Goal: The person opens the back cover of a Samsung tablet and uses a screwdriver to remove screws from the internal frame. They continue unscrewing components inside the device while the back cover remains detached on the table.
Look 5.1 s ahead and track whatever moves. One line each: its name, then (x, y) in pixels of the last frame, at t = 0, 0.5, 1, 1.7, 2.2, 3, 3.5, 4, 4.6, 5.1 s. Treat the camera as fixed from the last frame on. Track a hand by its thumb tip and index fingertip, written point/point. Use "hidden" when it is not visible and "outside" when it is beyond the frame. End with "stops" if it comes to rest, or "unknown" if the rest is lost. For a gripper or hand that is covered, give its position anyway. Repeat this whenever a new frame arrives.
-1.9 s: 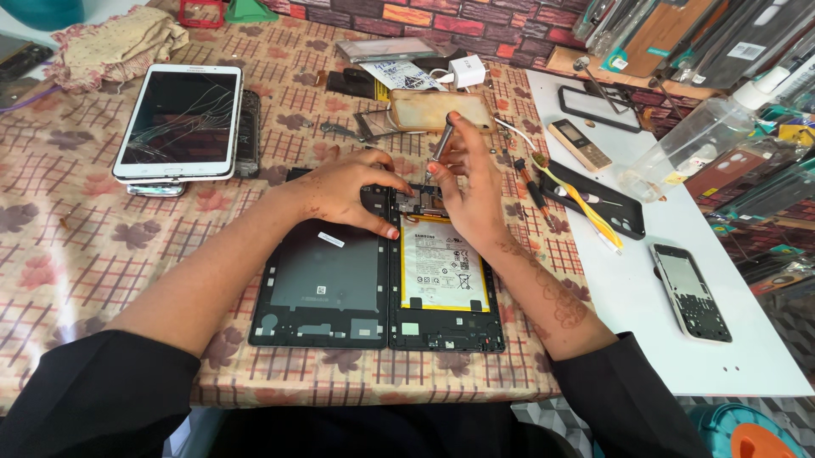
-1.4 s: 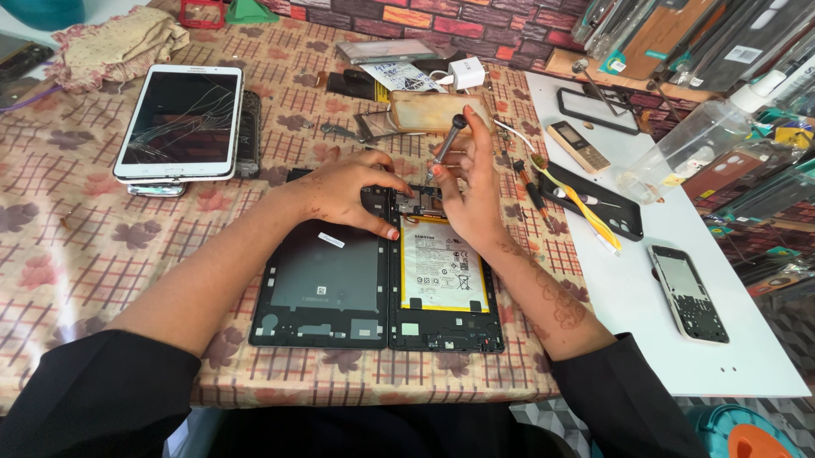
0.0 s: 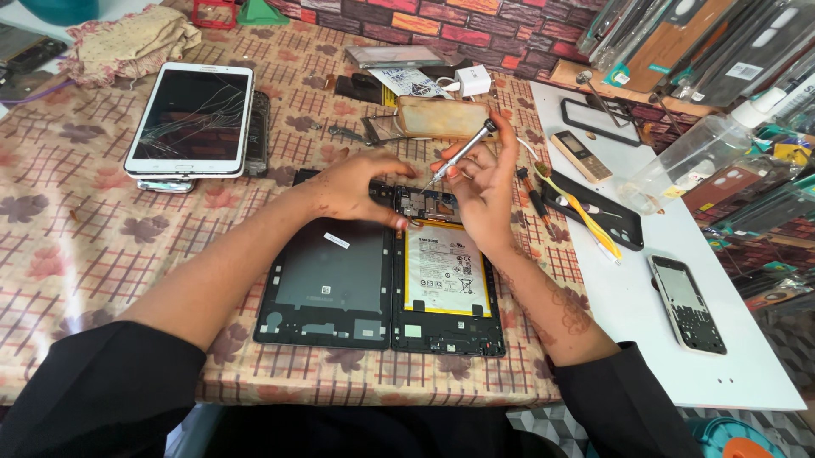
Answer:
silver precision screwdriver: (461, 153) (447, 158) (432, 164) (422, 169) (421, 170) (420, 168) (415, 169) (415, 170) (424, 169) (426, 171)
left hand: (399, 232)/(412, 182) (396, 209)/(397, 197) (367, 195)/(374, 191) (358, 192)/(372, 181) (359, 194)/(361, 177) (358, 196)/(359, 173) (362, 197)/(357, 178) (363, 193)/(359, 175) (384, 202)/(385, 188) (388, 215)/(394, 202)
right hand: (450, 170)/(493, 114) (434, 173)/(482, 119) (419, 186)/(450, 128) (409, 193)/(430, 139) (406, 198)/(431, 138) (408, 196)/(431, 138) (404, 195)/(424, 140) (404, 200)/(425, 143) (414, 188)/(440, 132) (423, 189)/(446, 131)

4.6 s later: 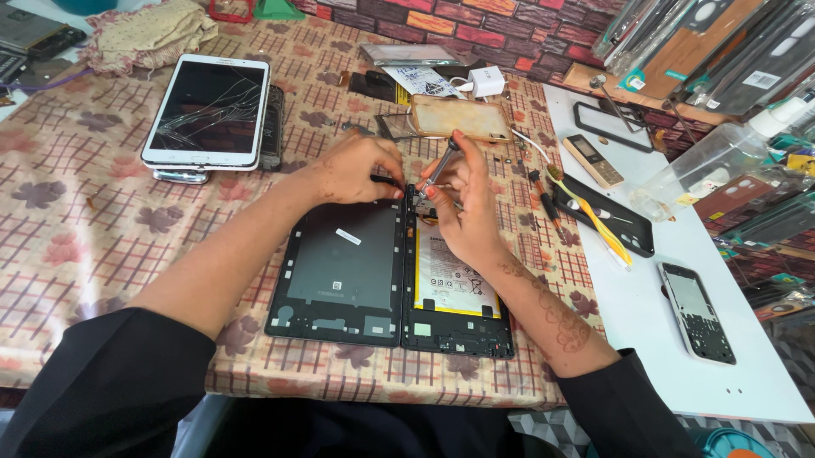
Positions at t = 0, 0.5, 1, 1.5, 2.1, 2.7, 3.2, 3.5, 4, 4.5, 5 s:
silver precision screwdriver: (438, 168) (441, 171) (435, 173) (434, 172) (436, 173) (441, 172) (440, 172) (438, 171) (433, 176) (438, 174) (460, 164)
left hand: (396, 200)/(398, 186) (399, 213)/(406, 201) (398, 210)/(407, 203) (376, 192)/(401, 210) (398, 206)/(408, 201) (399, 215)/(410, 203) (400, 215)/(409, 203) (401, 212)/(409, 202) (402, 211)/(407, 201) (403, 215)/(409, 205) (407, 210)/(414, 200)
right hand: (427, 188)/(456, 132) (437, 188)/(462, 131) (421, 192)/(450, 137) (429, 188)/(451, 131) (420, 194)/(451, 139) (434, 190)/(458, 133) (433, 189)/(458, 134) (433, 189)/(456, 133) (423, 196)/(447, 146) (437, 192)/(453, 143) (454, 178)/(484, 133)

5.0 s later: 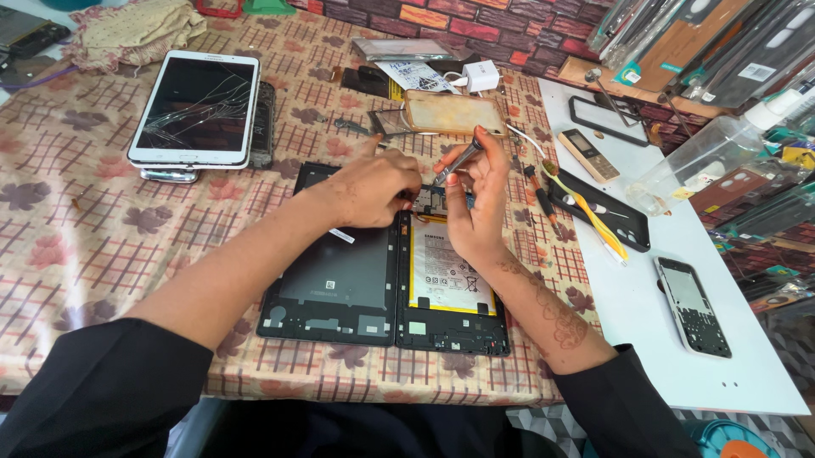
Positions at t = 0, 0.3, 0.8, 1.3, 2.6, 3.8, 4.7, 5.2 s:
silver precision screwdriver: (456, 162) (455, 161) (448, 163) (448, 163) (438, 170) stops
left hand: (402, 208)/(410, 197) (397, 222)/(413, 190) (401, 208)/(411, 181) (391, 206)/(408, 170) (403, 186)/(412, 169) (408, 201)/(399, 174) (405, 202)/(398, 175) (406, 201)/(392, 181)
right hand: (450, 175)/(480, 130) (448, 174)/(475, 128) (442, 176)/(466, 128) (441, 179)/(464, 129) (432, 186)/(458, 134) stops

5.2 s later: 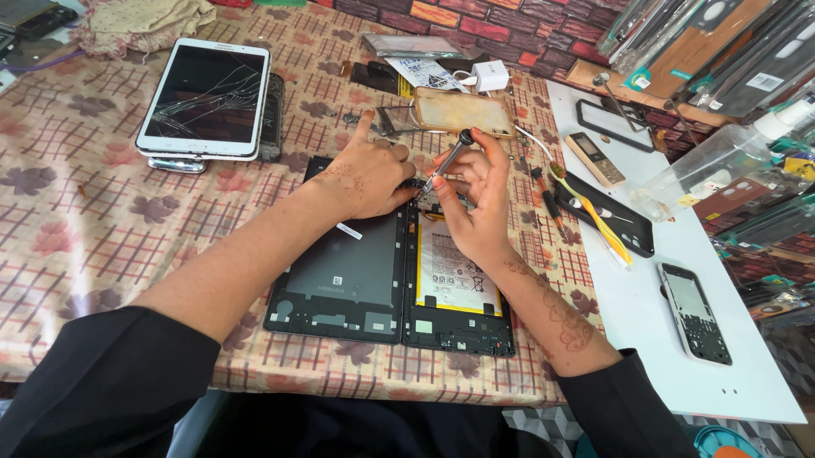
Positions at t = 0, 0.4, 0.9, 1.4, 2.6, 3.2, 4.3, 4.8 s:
silver precision screwdriver: (444, 163) (443, 164) (442, 163) (440, 168) (466, 157) (453, 164) (445, 159) (447, 160)
left hand: (412, 198)/(399, 177) (412, 197)/(400, 177) (410, 198)/(400, 175) (407, 197)/(400, 174) (412, 211)/(414, 200) (412, 204)/(415, 194) (361, 179)/(369, 172) (369, 185)/(369, 174)
right hand: (436, 180)/(474, 131) (434, 180)/(470, 132) (435, 182)/(466, 131) (428, 186)/(455, 135) (461, 174)/(496, 121) (452, 177)/(481, 124) (436, 179)/(464, 128) (435, 183)/(466, 127)

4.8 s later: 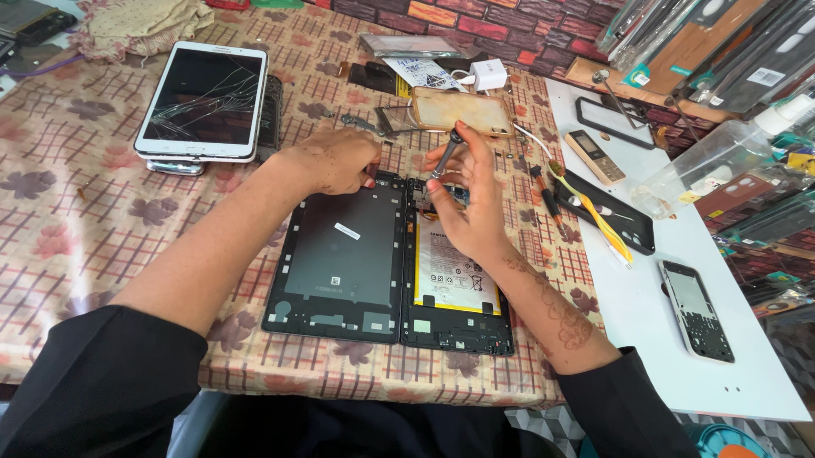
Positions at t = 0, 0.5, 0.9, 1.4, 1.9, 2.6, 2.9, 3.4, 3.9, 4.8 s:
silver precision screwdriver: (443, 159) (450, 157) (445, 157) (447, 159) (451, 153) (452, 156) (459, 152) (460, 156) (464, 155) (443, 158)
left hand: (367, 185)/(366, 175) (362, 177)/(369, 173) (371, 177)/(376, 169) (415, 194)/(418, 177) (411, 201)/(421, 180) (411, 201)/(414, 187) (411, 202)/(414, 188) (410, 193)/(415, 186) (410, 193)/(410, 185) (367, 175)/(374, 168)
right hand: (432, 182)/(462, 126) (443, 176)/(472, 117) (437, 174)/(468, 119) (431, 177)/(463, 124) (439, 170)/(475, 116) (432, 173)/(475, 118) (438, 171)/(484, 115) (453, 177)/(487, 119) (453, 171)/(501, 118) (435, 174)/(464, 118)

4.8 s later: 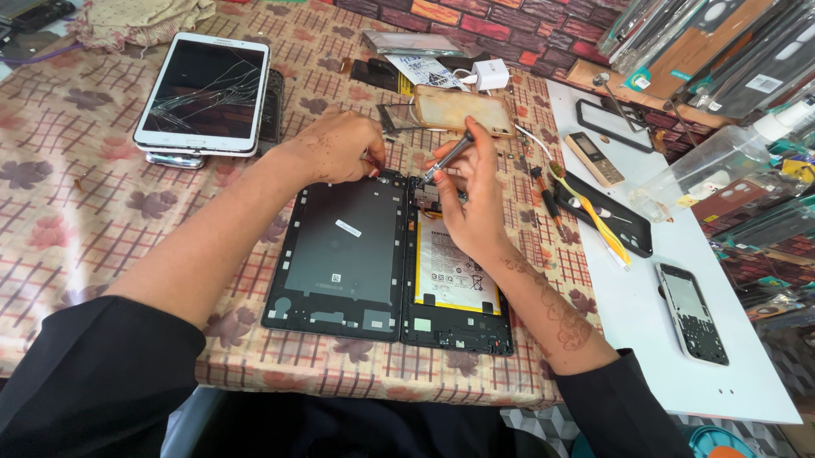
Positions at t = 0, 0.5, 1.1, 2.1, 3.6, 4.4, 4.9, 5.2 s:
silver precision screwdriver: (447, 158) (425, 155) (437, 153) (440, 149) (441, 147) (436, 152) (444, 148) (444, 149)
right hand: (438, 174)/(469, 118) (425, 165)/(444, 119) (432, 171)/(460, 118) (423, 171)/(458, 117) (432, 168)/(463, 116) (424, 172)/(453, 118) (435, 171)/(470, 112) (429, 172)/(464, 119)

